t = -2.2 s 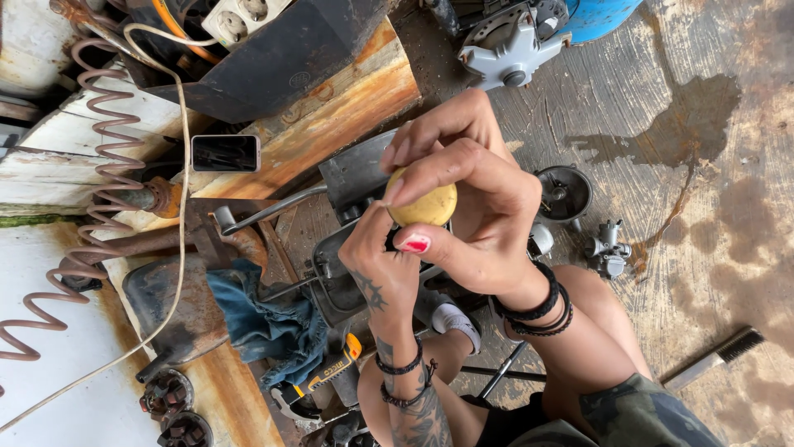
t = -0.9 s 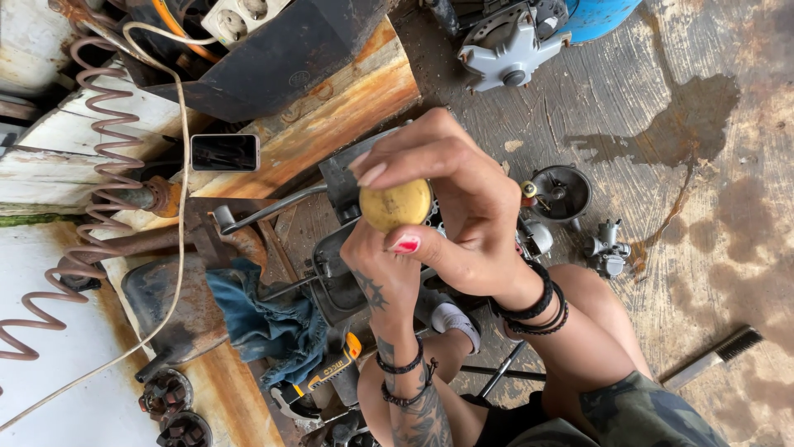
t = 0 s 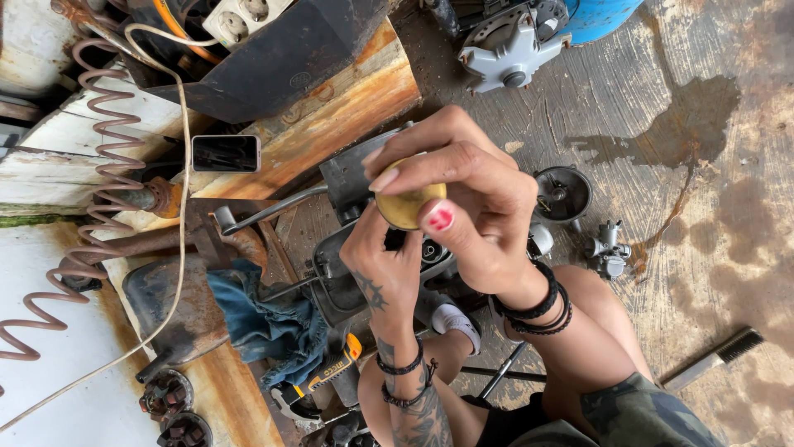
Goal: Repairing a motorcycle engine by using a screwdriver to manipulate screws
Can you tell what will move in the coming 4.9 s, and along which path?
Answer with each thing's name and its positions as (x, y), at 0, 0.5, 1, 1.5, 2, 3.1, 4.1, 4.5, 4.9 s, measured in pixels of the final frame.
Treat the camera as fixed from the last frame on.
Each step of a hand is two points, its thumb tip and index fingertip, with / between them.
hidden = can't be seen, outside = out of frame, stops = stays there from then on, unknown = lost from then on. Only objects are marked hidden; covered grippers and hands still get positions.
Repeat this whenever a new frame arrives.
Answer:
yellow and black screwdriver: (408, 199) (421, 204) (419, 184) (429, 181) (427, 176) (424, 190) (428, 194) (393, 219) (422, 215)
left hand: (422, 205)/(408, 208) (428, 211)/(409, 203) (426, 206)/(412, 210) (426, 210)/(410, 208) (419, 206)/(410, 210) (425, 207)/(408, 214) (418, 206)/(406, 215) (403, 219)/(401, 227) (417, 208)/(401, 225)
right hand: (435, 209)/(387, 189) (435, 244)/(406, 196) (447, 189)/(407, 158) (443, 236)/(415, 182) (411, 213)/(428, 140) (442, 205)/(404, 167) (413, 237)/(422, 157) (407, 247)/(361, 197) (449, 211)/(401, 206)

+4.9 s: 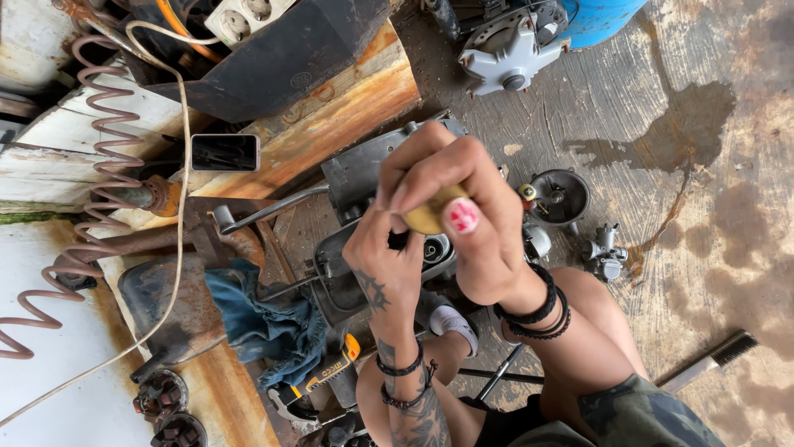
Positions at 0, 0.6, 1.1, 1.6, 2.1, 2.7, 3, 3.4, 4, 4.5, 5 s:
yellow and black screwdriver: (424, 215) (414, 203) (438, 176) (447, 216) (457, 213) (438, 258) (439, 249) (446, 234) (456, 239) stops
left hand: (418, 208)/(402, 225) (398, 216)/(406, 200) (428, 201)/(427, 189) (436, 215)/(433, 202) (445, 209)/(442, 200) (432, 234)/(427, 218) (433, 230)/(428, 216) (434, 222)/(431, 209) (438, 229)/(437, 217) stops
right hand: (455, 209)/(406, 204) (403, 256)/(397, 171) (490, 163)/(445, 134) (449, 293)/(453, 196) (462, 269)/(459, 201) (427, 350)/(432, 300) (432, 328)/(435, 272) (441, 307)/(445, 249) (460, 300)/(462, 242) (471, 287)/(470, 236) (470, 283)/(470, 236)

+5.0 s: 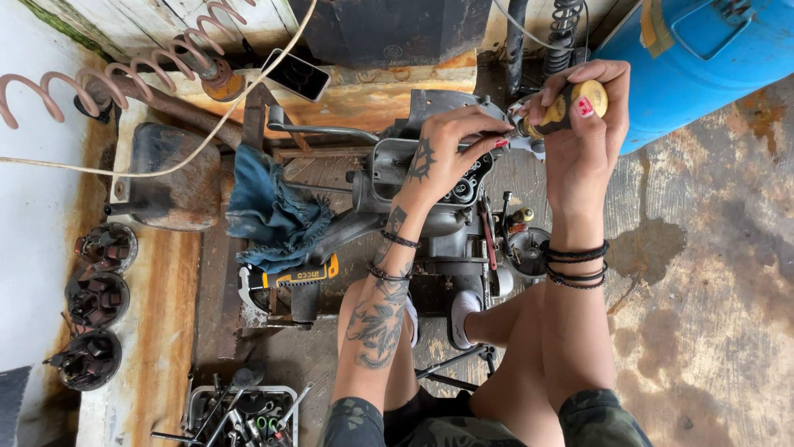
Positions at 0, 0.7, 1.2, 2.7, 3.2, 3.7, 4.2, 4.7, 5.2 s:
yellow and black screwdriver: (543, 118) (546, 119) (548, 116) (531, 114) (521, 99) (524, 110) (530, 99) (508, 94) (519, 93)
left hand: (508, 140)/(513, 130) (510, 139)/(515, 129) (510, 139)/(514, 128) (508, 134)/(515, 119) (503, 128)/(511, 113) (466, 211)/(476, 114) (505, 137)/(511, 120) (488, 130)/(494, 117) (498, 128)/(503, 113)
right hand: (574, 100)/(576, 87) (580, 104)/(585, 87) (580, 99)/(585, 83) (585, 97)/(561, 72) (516, 261)/(479, 231) (463, 209)/(394, 192) (436, 218)/(373, 225) (409, 317)/(367, 332) (476, 190)/(476, 205)

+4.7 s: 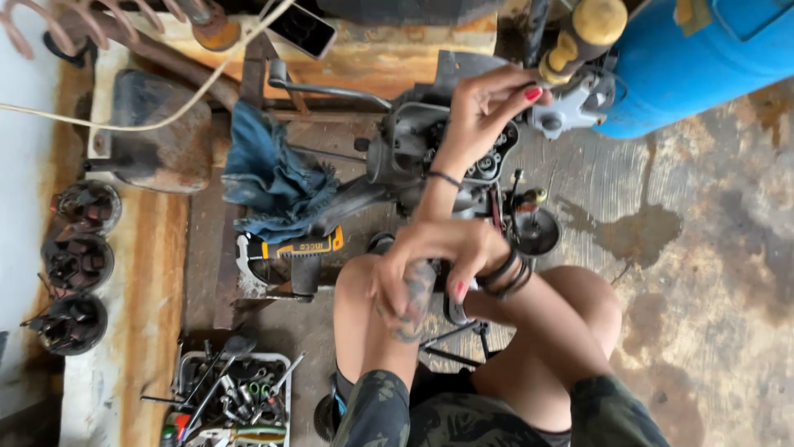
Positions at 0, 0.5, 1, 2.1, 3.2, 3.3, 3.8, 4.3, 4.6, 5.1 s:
yellow and black screwdriver: (567, 55) (581, 54) (621, 81) (619, 83) (616, 69) (610, 71) (591, 29) (611, 52) (612, 46) (595, 54)
left hand: (538, 96)/(547, 81) (549, 94)/(558, 77) (569, 107)/(578, 96) (525, 114)/(530, 104) (528, 107)/(545, 96) (530, 107)/(544, 97) (531, 102)/(531, 91) (538, 106)/(533, 97) (538, 104)/(541, 89) (545, 103)/(530, 102)
right hand: (458, 299)/(401, 311) (536, 161)/(529, 179) (677, 78)/(708, 52) (677, 76)/(719, 60) (687, 72)/(695, 18) (664, 78)/(684, 18) outside outside outside outside

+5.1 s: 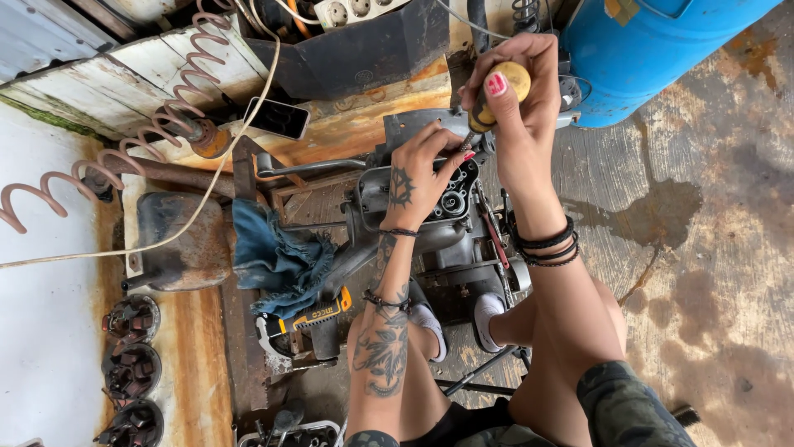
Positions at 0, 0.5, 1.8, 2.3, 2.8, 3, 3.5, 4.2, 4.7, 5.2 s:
yellow and black screwdriver: (485, 109) (489, 100) (495, 95) (483, 100) (481, 101) (482, 102) (486, 102) (478, 103) (493, 95) (494, 100)
left hand: (472, 148)/(460, 150) (474, 146)/(453, 151) (474, 146)/(467, 144) (477, 147)/(458, 150) (478, 149)/(461, 146) (472, 147)/(475, 140) (479, 148)/(466, 148) (480, 146)/(457, 151) (480, 147)/(480, 128) (475, 146)/(478, 137)
right hand: (492, 77)/(502, 64) (525, 67)/(487, 41) (522, 63)/(490, 50) (514, 66)/(484, 53) (505, 72)/(483, 51) (519, 68)/(477, 59) (493, 79)/(497, 55) (482, 74)/(482, 47) (536, 54)/(493, 56) (488, 72)/(496, 64)

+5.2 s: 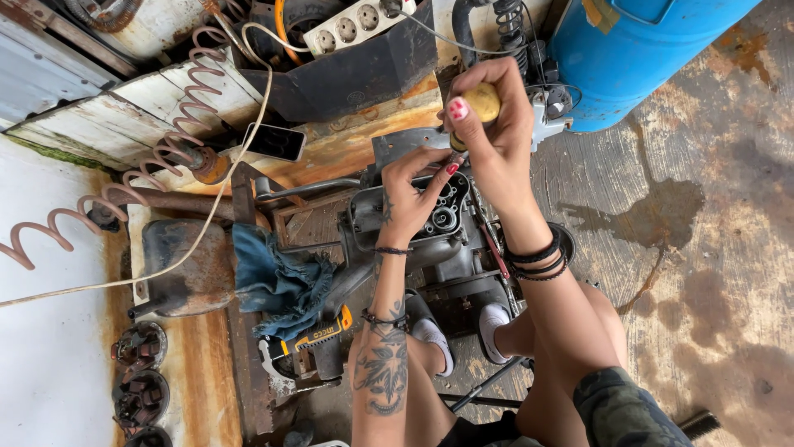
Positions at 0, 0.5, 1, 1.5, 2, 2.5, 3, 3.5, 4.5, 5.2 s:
yellow and black screwdriver: (468, 122) (470, 121) (470, 126) (459, 140) (443, 143) (455, 131) (465, 118) (491, 111) (490, 117) (495, 117)
left hand: (456, 164)/(459, 156) (460, 161)/(456, 161) (461, 162)/(455, 162) (448, 166)/(438, 174) (446, 170)/(438, 176) (451, 164)/(441, 171) (457, 164)/(450, 162) (432, 167)/(444, 155) (448, 170)/(451, 157) (444, 171)/(454, 161)
right hand: (453, 100)/(462, 91) (467, 95)/(473, 80) (482, 113)/(462, 93) (450, 127)/(447, 112) (457, 111)/(427, 114) (453, 110)/(437, 94) (482, 90)/(464, 84) (521, 68)/(510, 63) (495, 78)/(511, 65) (474, 81)/(479, 77)

